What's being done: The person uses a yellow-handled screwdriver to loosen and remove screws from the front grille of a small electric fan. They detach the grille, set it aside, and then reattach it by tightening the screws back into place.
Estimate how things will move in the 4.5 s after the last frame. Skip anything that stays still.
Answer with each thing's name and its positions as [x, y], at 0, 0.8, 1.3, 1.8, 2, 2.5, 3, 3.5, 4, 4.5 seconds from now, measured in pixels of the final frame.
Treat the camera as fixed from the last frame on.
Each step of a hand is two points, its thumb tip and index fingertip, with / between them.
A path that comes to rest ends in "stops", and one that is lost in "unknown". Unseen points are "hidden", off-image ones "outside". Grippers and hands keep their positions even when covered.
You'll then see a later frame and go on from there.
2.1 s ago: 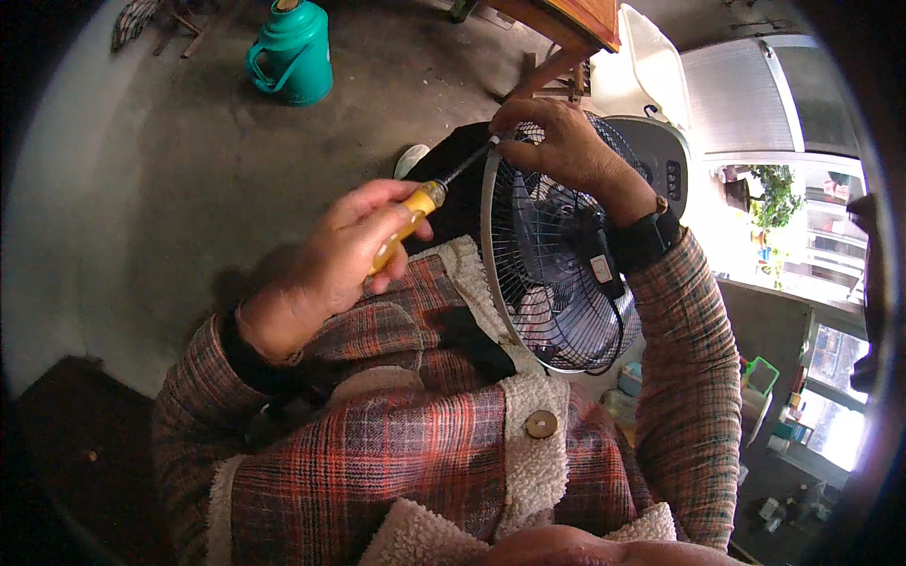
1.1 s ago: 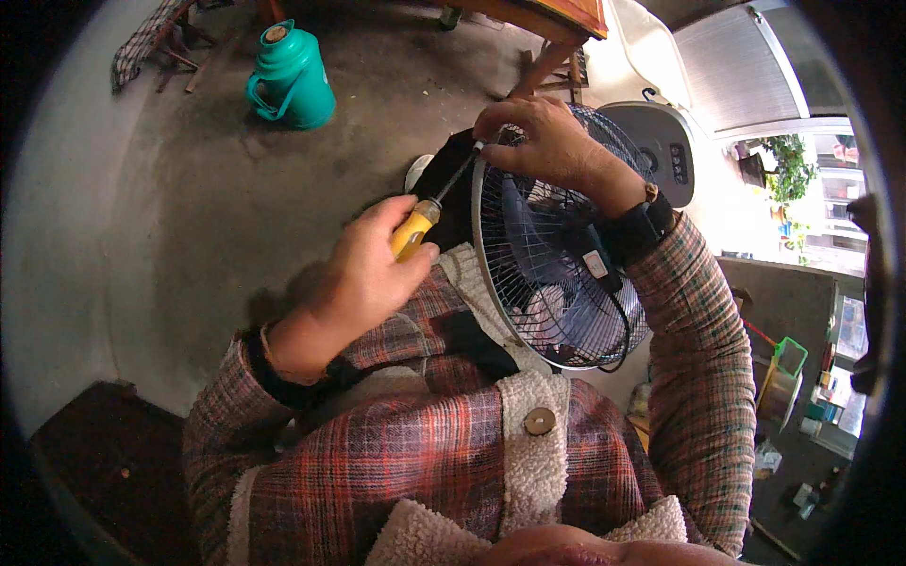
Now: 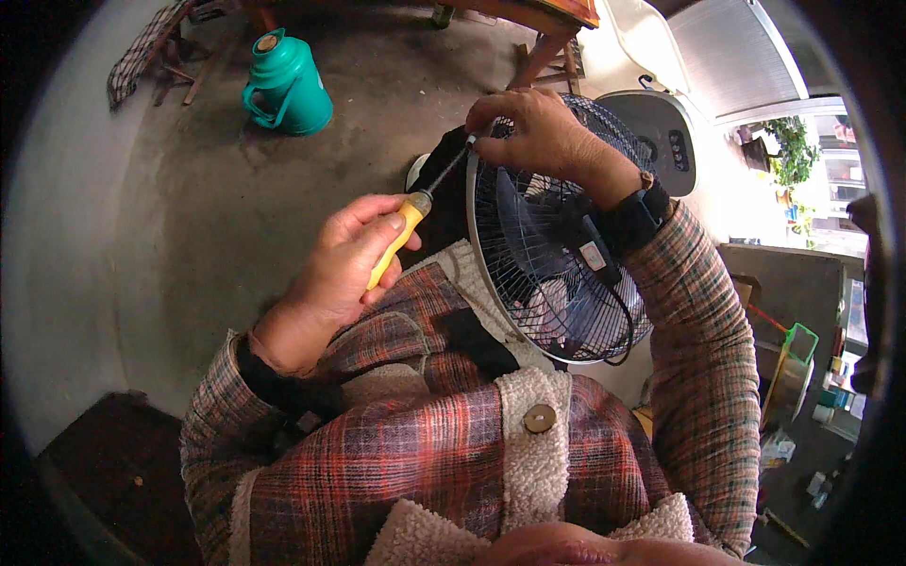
yellow-handled screwdriver: [413, 211] [414, 209] [412, 213] [418, 196] [412, 212] [418, 191] [409, 206] [404, 213] [401, 211] [398, 211]
left hand: [396, 221]/[413, 207] [411, 221]/[418, 196] [400, 226]/[411, 230] [399, 230]/[399, 189] [405, 228]/[413, 209] [408, 222]/[410, 176] [382, 218]/[402, 210] [371, 216]/[397, 211] [369, 211]/[388, 197] [375, 222]/[382, 199]

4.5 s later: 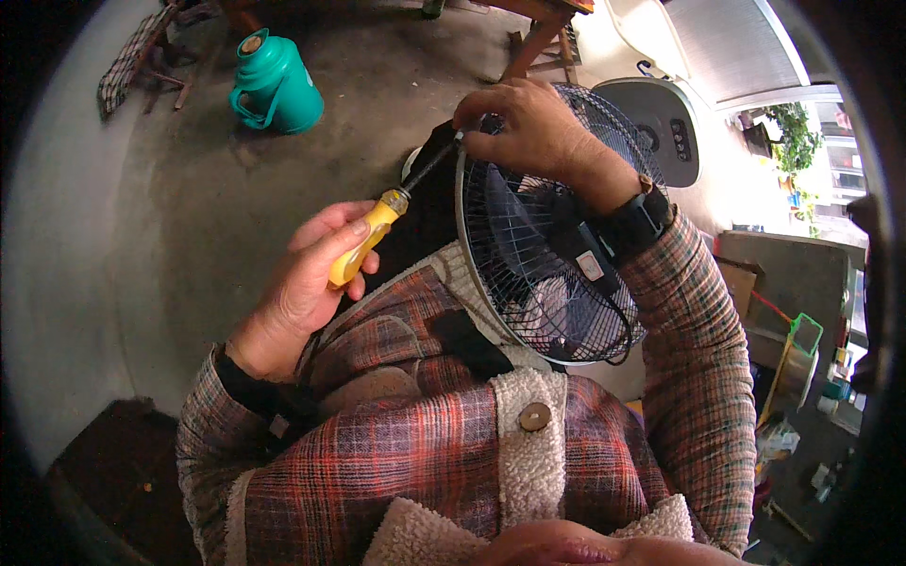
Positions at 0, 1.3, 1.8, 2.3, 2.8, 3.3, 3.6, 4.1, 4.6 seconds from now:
yellow-handled screwdriver: [389, 208] [390, 207] [397, 193] [396, 205] [389, 206] [385, 212] [384, 190] [386, 218] [382, 208]
left hand: [367, 220]/[374, 197] [353, 207]/[382, 200] [379, 223]/[385, 173] [372, 226]/[375, 192] [372, 222]/[378, 192] [353, 203]/[382, 212] [375, 220]/[373, 175] [358, 226]/[380, 215] [376, 230]/[376, 192]

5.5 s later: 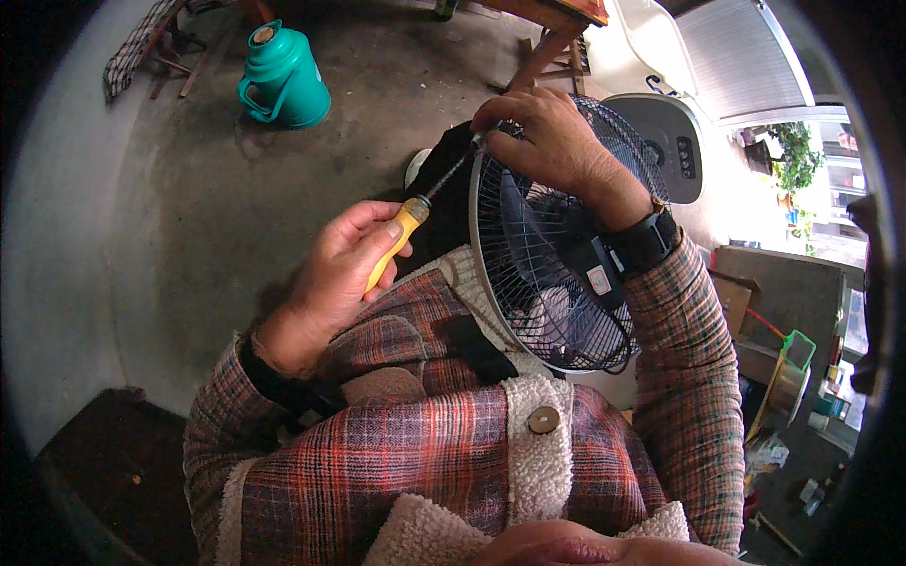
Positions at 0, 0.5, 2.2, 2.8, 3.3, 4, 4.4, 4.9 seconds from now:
yellow-handled screwdriver: [411, 215] [409, 217] [407, 196] [396, 198] stops
left hand: [394, 222]/[404, 214] [394, 225]/[402, 217] [389, 231]/[399, 188] [371, 206]/[386, 195] [371, 211]/[380, 193] [382, 212]/[387, 172] [377, 196]/[390, 181] [382, 209]/[384, 181]
right hand: [493, 140]/[483, 127] [493, 139]/[479, 127] [454, 156]/[449, 146] [458, 144]/[455, 136] [463, 145]/[447, 133] [461, 150]/[458, 129] [464, 149]/[459, 126] [460, 151]/[463, 122]

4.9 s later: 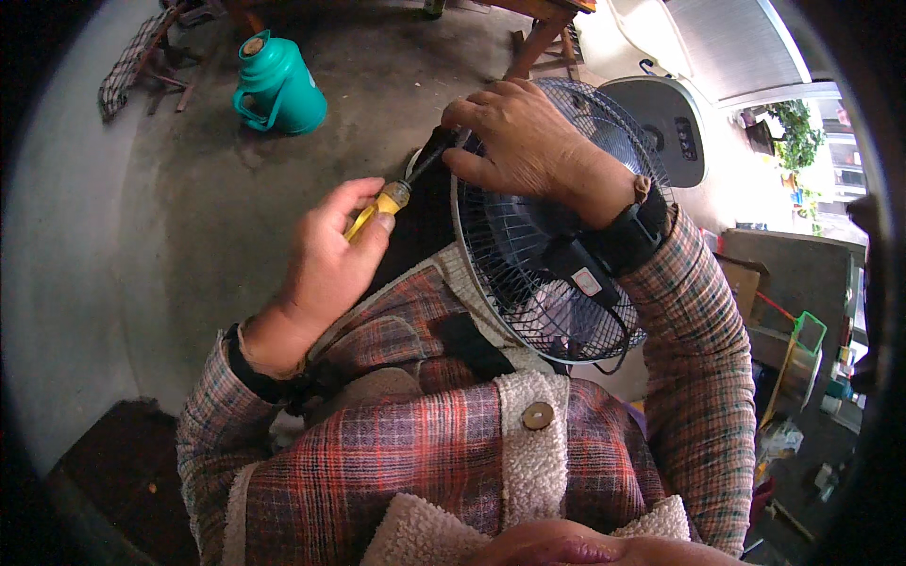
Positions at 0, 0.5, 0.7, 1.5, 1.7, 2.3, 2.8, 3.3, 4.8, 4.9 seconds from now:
yellow-handled screwdriver: [389, 201] [388, 185] [388, 198] [384, 199] [389, 193] [395, 202] [399, 227] [418, 217] [429, 207] [430, 207]
left hand: [383, 212]/[384, 184] [382, 217]/[374, 178] [386, 221]/[377, 190] [353, 193]/[375, 196] [383, 207]/[386, 174] [372, 215]/[391, 203] [371, 248]/[394, 227] [393, 243]/[412, 213] [405, 231]/[419, 202] [404, 232]/[418, 201]
right hand: [456, 150]/[458, 121] [457, 151]/[457, 122] [458, 153]/[456, 123] [462, 146]/[453, 120] [468, 146]/[456, 120] [475, 144]/[457, 119] [493, 155]/[471, 124] [514, 159]/[492, 128] [514, 151]/[494, 121] [514, 150]/[494, 121]

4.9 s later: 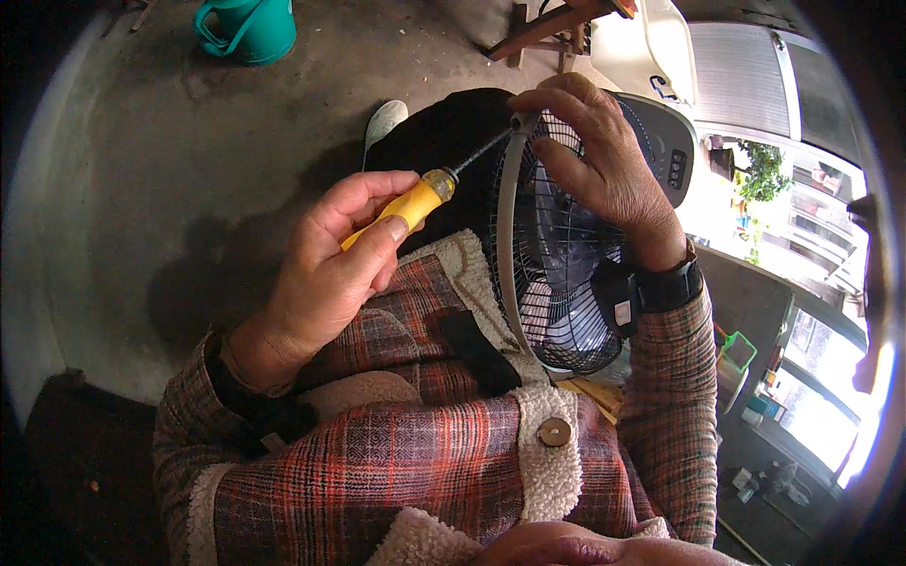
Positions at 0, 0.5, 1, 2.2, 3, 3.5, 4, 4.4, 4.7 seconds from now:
yellow-handled screwdriver: [430, 191] [433, 184] [432, 179] [431, 156] [407, 153] [402, 168] [395, 144] [405, 159] [417, 122]
electric fan with wire grille: [579, 231] [578, 225] [578, 220] [579, 215] [573, 207] [572, 207] [571, 203] [571, 207] [568, 197]
left hand: [396, 220]/[412, 179] [404, 212]/[418, 177] [406, 211]/[418, 179] [407, 187]/[421, 142] [406, 169]/[413, 134] [373, 157]/[395, 171] [393, 161]/[386, 126] [380, 166]/[403, 161] [395, 156]/[419, 112]
right hand: [541, 145]/[523, 104] [540, 141]/[524, 101] [542, 138]/[525, 98] [523, 121]/[510, 85] [503, 118]/[498, 88] [505, 120]/[494, 88] [503, 113]/[494, 82] [509, 118]/[498, 85] [511, 100]/[500, 68]

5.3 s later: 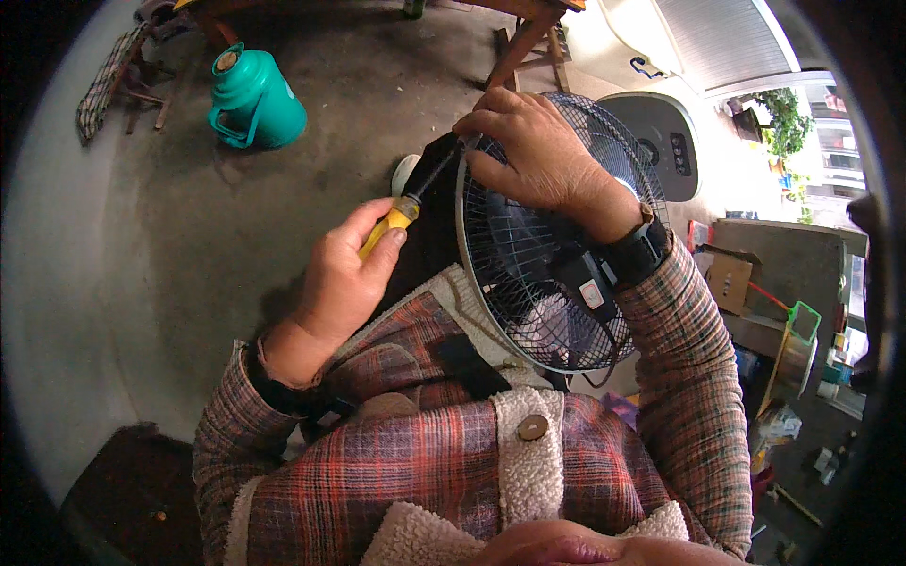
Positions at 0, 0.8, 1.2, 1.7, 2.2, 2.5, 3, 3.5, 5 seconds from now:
yellow-handled screwdriver: [401, 215] [398, 216] [393, 217] [391, 204] [394, 225] [390, 221] [388, 230] [381, 213] [401, 135]
left hand: [394, 231]/[393, 199] [380, 236]/[390, 206] [369, 232]/[382, 204] [381, 235]/[381, 197] [372, 232]/[395, 224] [388, 232]/[388, 206] [362, 236]/[387, 229] [375, 239]/[365, 197] [436, 158]/[435, 137]
right hand: [476, 157]/[466, 129] [480, 157]/[464, 128] [479, 160]/[463, 130] [474, 159]/[461, 131] [472, 166]/[458, 134] [470, 163]/[458, 133] [469, 162]/[452, 130] [469, 158]/[454, 126] [506, 228]/[493, 155]

